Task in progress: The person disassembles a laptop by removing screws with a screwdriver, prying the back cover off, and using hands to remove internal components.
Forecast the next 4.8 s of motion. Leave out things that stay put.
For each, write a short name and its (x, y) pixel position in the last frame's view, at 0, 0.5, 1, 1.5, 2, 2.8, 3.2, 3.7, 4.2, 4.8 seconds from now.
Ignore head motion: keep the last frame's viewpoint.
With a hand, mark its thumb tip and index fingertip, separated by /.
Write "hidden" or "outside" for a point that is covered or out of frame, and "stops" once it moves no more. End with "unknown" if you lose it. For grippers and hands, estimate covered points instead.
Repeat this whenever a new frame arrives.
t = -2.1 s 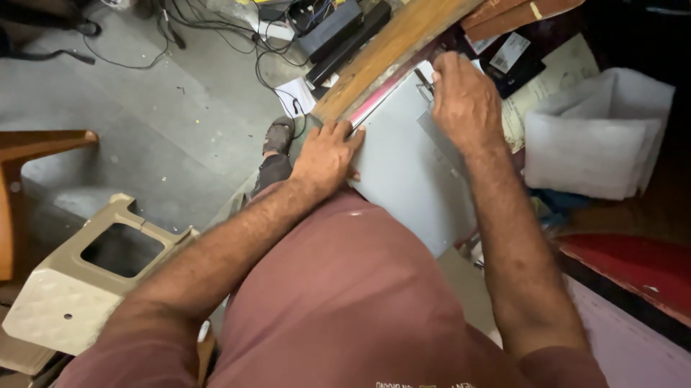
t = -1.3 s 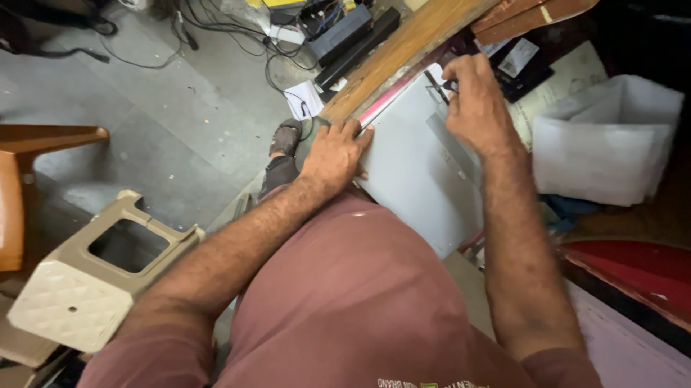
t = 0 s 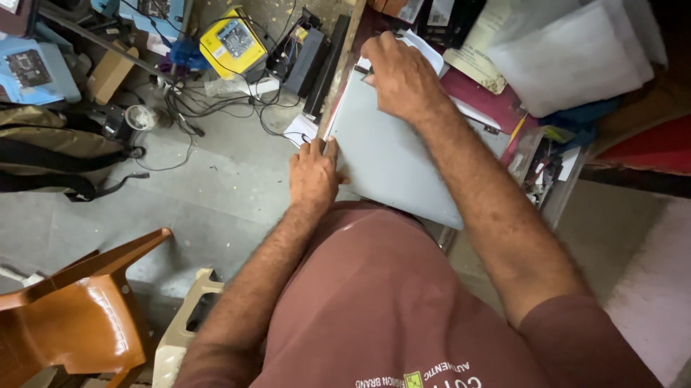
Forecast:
silver laptop: (408, 150) (408, 152) (407, 151) (408, 151) (408, 151) (409, 147) (403, 147) (397, 147) stops
small black screwdriver: hidden hidden hidden hidden (397, 66) (473, 179) (494, 189) (493, 139) (484, 129) (480, 128)
left hand: (345, 182)/(330, 139) (344, 183)/(331, 140) (344, 182)/(332, 140) (344, 182)/(331, 139) (343, 182)/(331, 139) (362, 139)/(355, 93) (370, 129)/(360, 75) (365, 130)/(355, 74) stops
right hand: (368, 79)/(368, 57) (369, 73)/(369, 60) (366, 89)/(371, 64) (385, 80)/(361, 68) (389, 74)/(391, 55) (468, 179)/(467, 169) (489, 184)/(499, 176) (492, 139)/(503, 122) (484, 136)/(499, 109) (477, 136)/(497, 107)

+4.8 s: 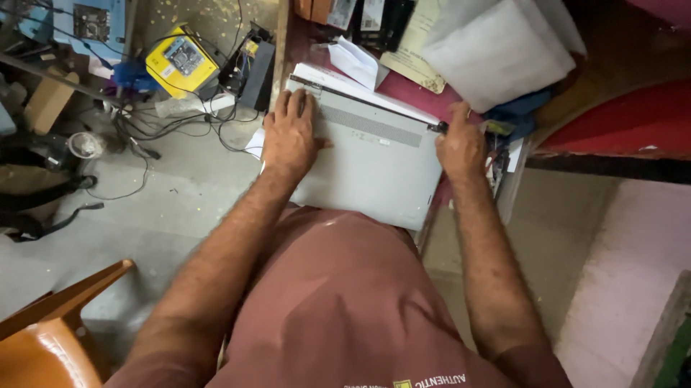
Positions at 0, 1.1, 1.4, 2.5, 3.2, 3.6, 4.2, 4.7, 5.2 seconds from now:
silver laptop: (360, 156) (360, 155) (358, 153) (351, 152) (351, 151) (352, 152) (354, 156) (341, 165) (342, 166)
small black screwdriver: (443, 128) (439, 122) (453, 119) (428, 124) (439, 122) (453, 144) (448, 159) (427, 224) (428, 231)
left hand: (328, 144)/(307, 91) (328, 143)/(307, 95) (338, 145)/(331, 106) (403, 153)/(405, 118) (402, 156)/(404, 123) (402, 152)/(402, 120) (390, 159)/(392, 117) (283, 175)/(259, 143) (278, 177)/(255, 147)
right hand: (440, 136)/(455, 106) (438, 131)/(455, 106) (448, 126)/(465, 103) (431, 134)/(434, 112) (438, 129)/(441, 109) (443, 145)/(446, 132) (434, 158)/(441, 148) (412, 222)/(412, 216) (411, 233)/(410, 230)

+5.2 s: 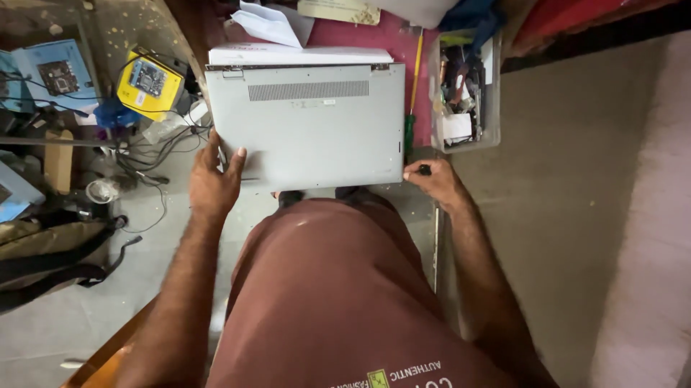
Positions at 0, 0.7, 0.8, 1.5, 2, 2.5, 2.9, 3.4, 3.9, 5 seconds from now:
silver laptop: (309, 126) (314, 130) (314, 129) (319, 131) (318, 131) (327, 126) (323, 121) (329, 136) (325, 135) (288, 154)
small black screwdriver: (423, 170) (428, 162) (429, 160) (430, 144) (427, 134) (435, 133) (443, 126) (470, 128) (466, 118) (369, 164)
left hand: (244, 155)/(214, 131) (254, 158)/(217, 133) (254, 158)/(217, 134) (262, 169)/(221, 138) (260, 164)/(228, 144) (250, 157)/(230, 144) (232, 140)/(228, 123) (226, 150)/(235, 137) (245, 161)/(208, 123) (273, 190)/(205, 137)
right hand: (406, 177)/(405, 175) (411, 168)/(409, 167) (411, 165)/(410, 165) (417, 149)/(414, 145) (413, 124)/(417, 129) (412, 131)/(422, 109) (416, 124)/(422, 102) (443, 129)/(439, 111) (443, 124)/(434, 110) (355, 185)/(345, 158)

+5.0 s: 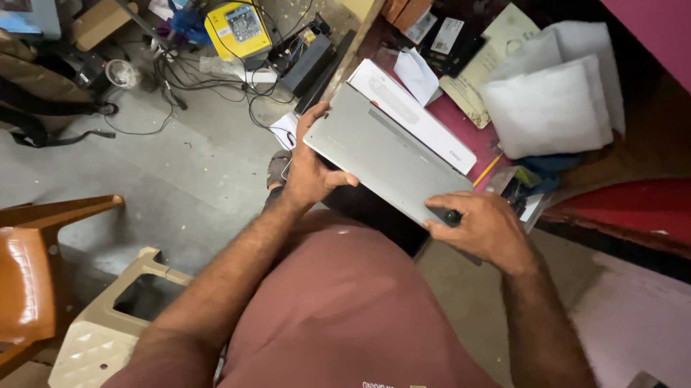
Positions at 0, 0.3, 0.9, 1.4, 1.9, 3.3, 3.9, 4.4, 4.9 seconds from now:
silver laptop: (391, 167) (384, 165) (382, 171) (378, 174) (372, 169) (368, 171) (378, 160) stops
small black screwdriver: (450, 217) (430, 214) (417, 208) (403, 195) (377, 197) (349, 189) (401, 190) (376, 208) (377, 210)
left hand: (358, 185)/(324, 105) (351, 190)/(320, 109) (357, 200)/(320, 125) (358, 201)/(323, 129) (363, 203)/(328, 132) (367, 201)/(328, 139) (367, 197)/(339, 133) (367, 196)/(327, 127) (361, 182)/(325, 132)
right hand: (429, 224)/(429, 200) (417, 224)/(419, 199) (404, 224)/(404, 196) (391, 217)/(392, 185) (372, 207)/(365, 174) (349, 195)/(322, 149) (387, 202)/(380, 166) (379, 211)/(363, 162) (384, 202)/(362, 162)

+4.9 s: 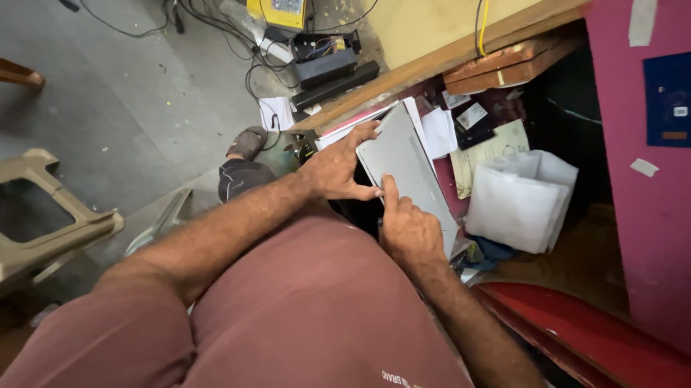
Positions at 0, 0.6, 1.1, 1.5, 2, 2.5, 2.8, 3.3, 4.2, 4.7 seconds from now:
silver laptop: (408, 181) (415, 178) (411, 177) (403, 184) (404, 176) (404, 174) (399, 174) (404, 171) (398, 169) (406, 167)
small black screwdriver: (381, 223) (388, 220) (388, 203) (382, 148) (365, 129) (354, 132) (350, 136) (360, 128) (415, 125) (422, 135)
left hand: (377, 192)/(372, 130) (376, 175)/(376, 128) (370, 171)/(364, 131) (362, 170)/(358, 129) (360, 170)/(359, 136) (355, 171)/(351, 143) (349, 172)/(345, 144) (334, 152)/(332, 134) (331, 118)/(333, 108) (378, 118)/(384, 87)
right hand: (389, 219)/(392, 175) (401, 213)/(401, 174) (380, 200)/(389, 161) (364, 174)/(362, 123) (356, 169)/(358, 124) (349, 172)/(354, 128) (344, 175)/(348, 127) (352, 164)/(361, 118) (422, 132)/(424, 109) (429, 141)/(440, 121)

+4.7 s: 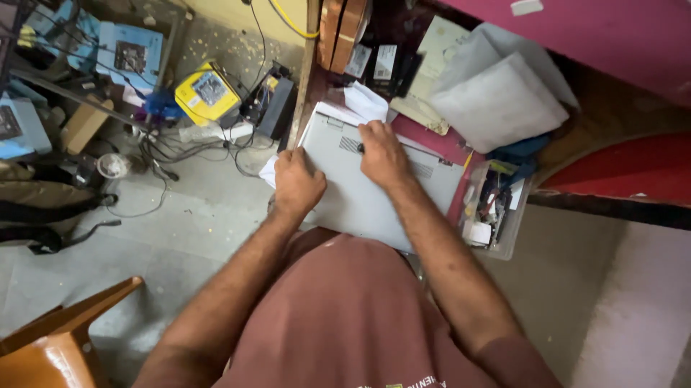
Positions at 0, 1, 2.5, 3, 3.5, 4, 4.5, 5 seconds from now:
silver laptop: (373, 181) (367, 192) (361, 190) stops
small black screwdriver: (361, 148) (366, 146) (446, 179) (437, 173) (441, 176) (421, 181) (429, 179) (487, 174)
left hand: (316, 173)/(300, 148) (308, 165)/(292, 162) (293, 159)/(290, 163) (290, 158)/(288, 160) (303, 159)/(283, 147) (305, 153)/(277, 151) (403, 185)/(398, 158) (410, 184)/(397, 150)
right hand: (371, 145)/(362, 124) (370, 146)/(368, 140) (441, 180)/(438, 164) (441, 178)/(435, 171) (447, 185)/(437, 170) (434, 185)/(425, 172) (439, 187)/(426, 173) (478, 169)/(487, 164)

